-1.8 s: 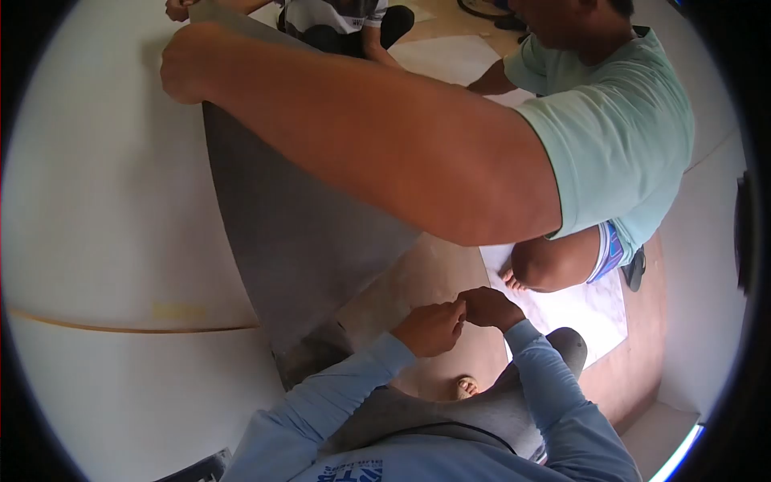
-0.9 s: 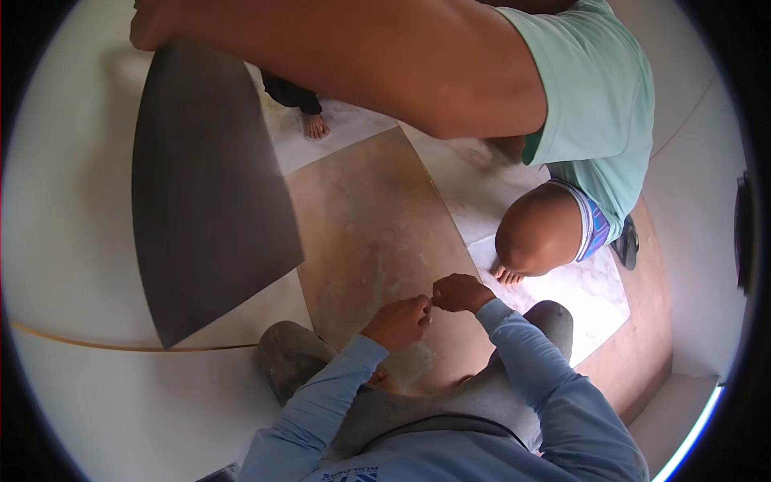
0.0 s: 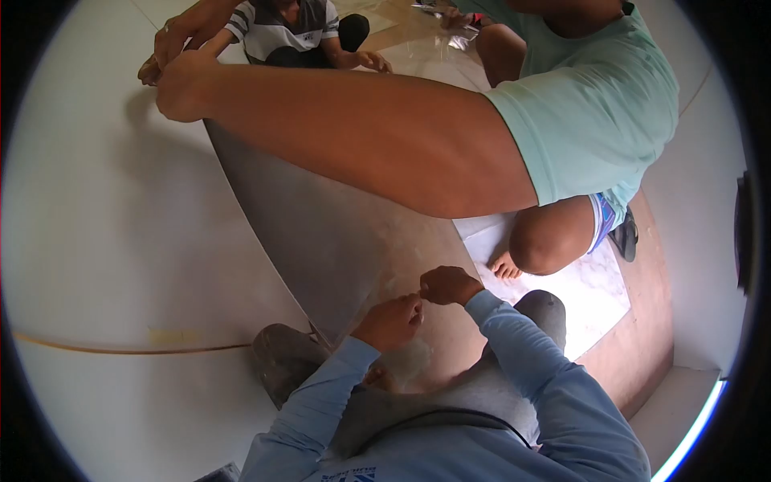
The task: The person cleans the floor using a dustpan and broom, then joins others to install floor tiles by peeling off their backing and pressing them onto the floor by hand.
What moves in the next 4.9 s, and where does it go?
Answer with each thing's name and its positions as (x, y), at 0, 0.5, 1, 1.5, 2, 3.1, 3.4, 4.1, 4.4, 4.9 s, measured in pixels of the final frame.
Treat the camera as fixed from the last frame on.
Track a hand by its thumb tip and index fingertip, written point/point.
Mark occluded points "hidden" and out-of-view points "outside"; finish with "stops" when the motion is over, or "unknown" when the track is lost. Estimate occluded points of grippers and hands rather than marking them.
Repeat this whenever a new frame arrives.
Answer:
marble-patterned vinyl floor tile with dark backing: (295, 211) (295, 211) (295, 211) (295, 211) (295, 211) (312, 188) (322, 207) (334, 207) (336, 205) (333, 201)
left hand: (420, 315)/(415, 309) (417, 321)/(414, 313) (428, 323)/(429, 304) (359, 334)/(359, 312) (293, 322)/(301, 326) (319, 312)/(324, 316) (311, 314)/(314, 317) (303, 316)/(309, 320) (300, 318)/(306, 323) (290, 316)/(298, 321)
right hand: (423, 295)/(429, 291) (431, 272)/(437, 267) (429, 273)/(436, 269) (405, 280)/(413, 275) (331, 312)/(337, 306) (356, 301)/(361, 299) (375, 293)/(383, 291) (396, 290)/(402, 289) (391, 281)/(394, 282) (392, 260)/(393, 265)

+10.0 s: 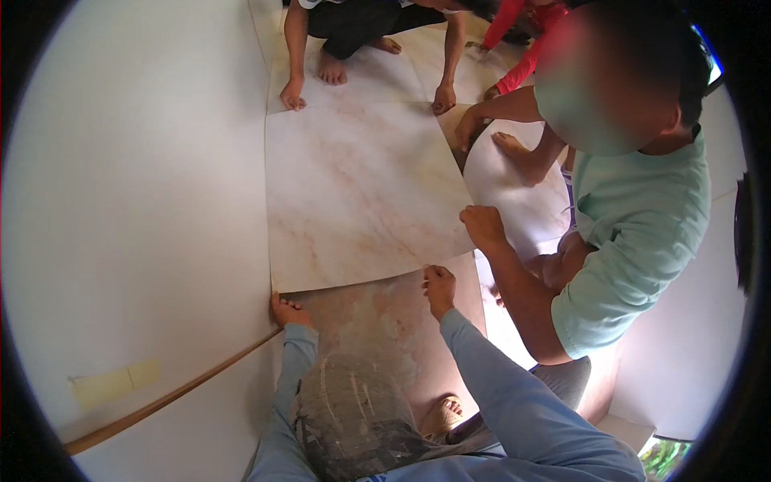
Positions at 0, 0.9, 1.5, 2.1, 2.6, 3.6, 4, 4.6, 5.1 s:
marble-patterned vinyl floor tile with dark backing: (364, 193) (354, 191) (353, 193) (348, 195) (353, 195) (362, 196) stops
left hand: (272, 292)/(281, 302) (276, 296)/(284, 295) (285, 300)/(285, 301) (312, 294)/(286, 284) (319, 293)/(288, 284) (322, 293)/(289, 281) (320, 294)/(288, 282) (286, 297)/(289, 295) (286, 232)/(275, 219)

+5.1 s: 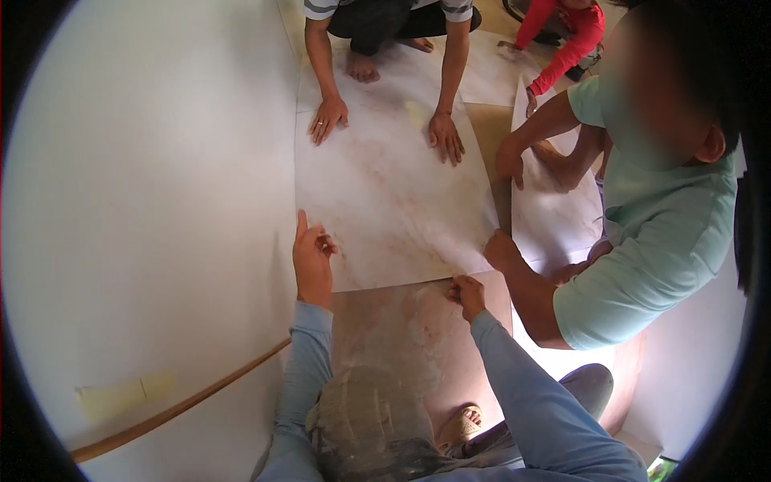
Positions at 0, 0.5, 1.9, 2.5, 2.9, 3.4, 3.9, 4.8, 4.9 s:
marble-patterned vinyl floor tile with dark backing: (393, 196) (392, 199) (393, 196) (393, 203) (392, 203) (390, 202) (396, 205) (394, 216) (392, 216)
left hand: (318, 226)/(306, 212) (342, 284)/(328, 263) (353, 284)/(330, 262) (348, 301)/(332, 288) (344, 302)/(330, 288) (340, 301)/(324, 288) (344, 300)/(326, 286) (339, 299)/(323, 284) (336, 298)/(320, 283)
right hand: (456, 276)/(454, 281) (456, 277)/(455, 283) (456, 276)/(456, 281) (456, 279)/(456, 281) (381, 251)/(361, 258) (365, 247)/(338, 265) (364, 246)/(338, 262) (422, 260)/(397, 266) (423, 259)/(398, 265)

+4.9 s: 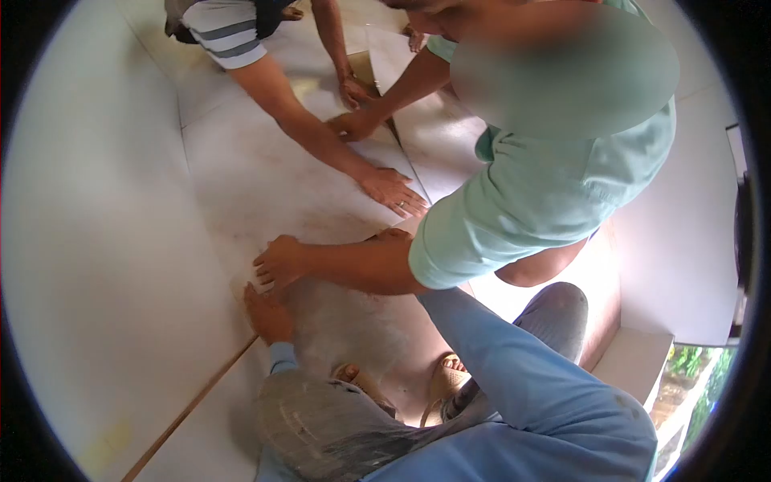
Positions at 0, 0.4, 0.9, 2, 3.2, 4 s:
marble-patterned vinyl floor tile with dark backing: (295, 193) (305, 180) (312, 165) (288, 198) (291, 189) (278, 182)
left hand: (269, 294)/(249, 285) (268, 298)/(251, 284) (269, 301)/(250, 286) (293, 284)/(272, 271) (298, 287)/(275, 272) (255, 247)/(233, 236)
right hand: (339, 227)/(316, 241) (294, 232)/(273, 251) (293, 213)/(272, 232) (335, 258)/(334, 235) (301, 270)/(301, 243) (307, 285)/(303, 257)

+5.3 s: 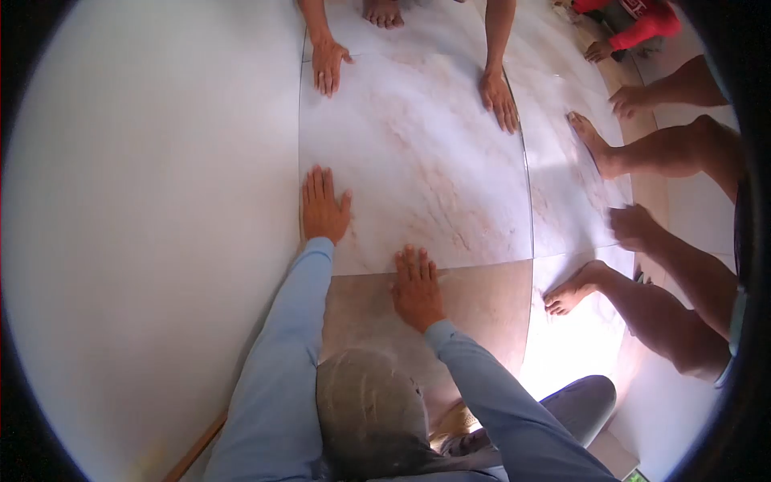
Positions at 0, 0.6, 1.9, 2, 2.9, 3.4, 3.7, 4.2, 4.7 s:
marble-patterned vinyl floor tile with dark backing: (412, 163) (430, 167) (438, 180) (435, 174) (436, 181) (427, 159) (421, 148) (426, 139) (432, 138)
left hand: (345, 192)/(326, 169) (355, 232)/(339, 208) (358, 229)/(341, 206) (356, 230)/(338, 207) (406, 205)/(405, 177) (419, 216)/(422, 185) (441, 176)/(437, 146) (443, 103)/(438, 83) (447, 85)/(443, 69)
right hand: (395, 285)/(402, 255) (389, 233)/(397, 206) (485, 201)/(508, 184) (466, 222)/(488, 200) (466, 199)/(480, 173) (458, 164)/(471, 139) (451, 136)/(461, 113) (453, 107)/(456, 89) (454, 85)/(456, 71)

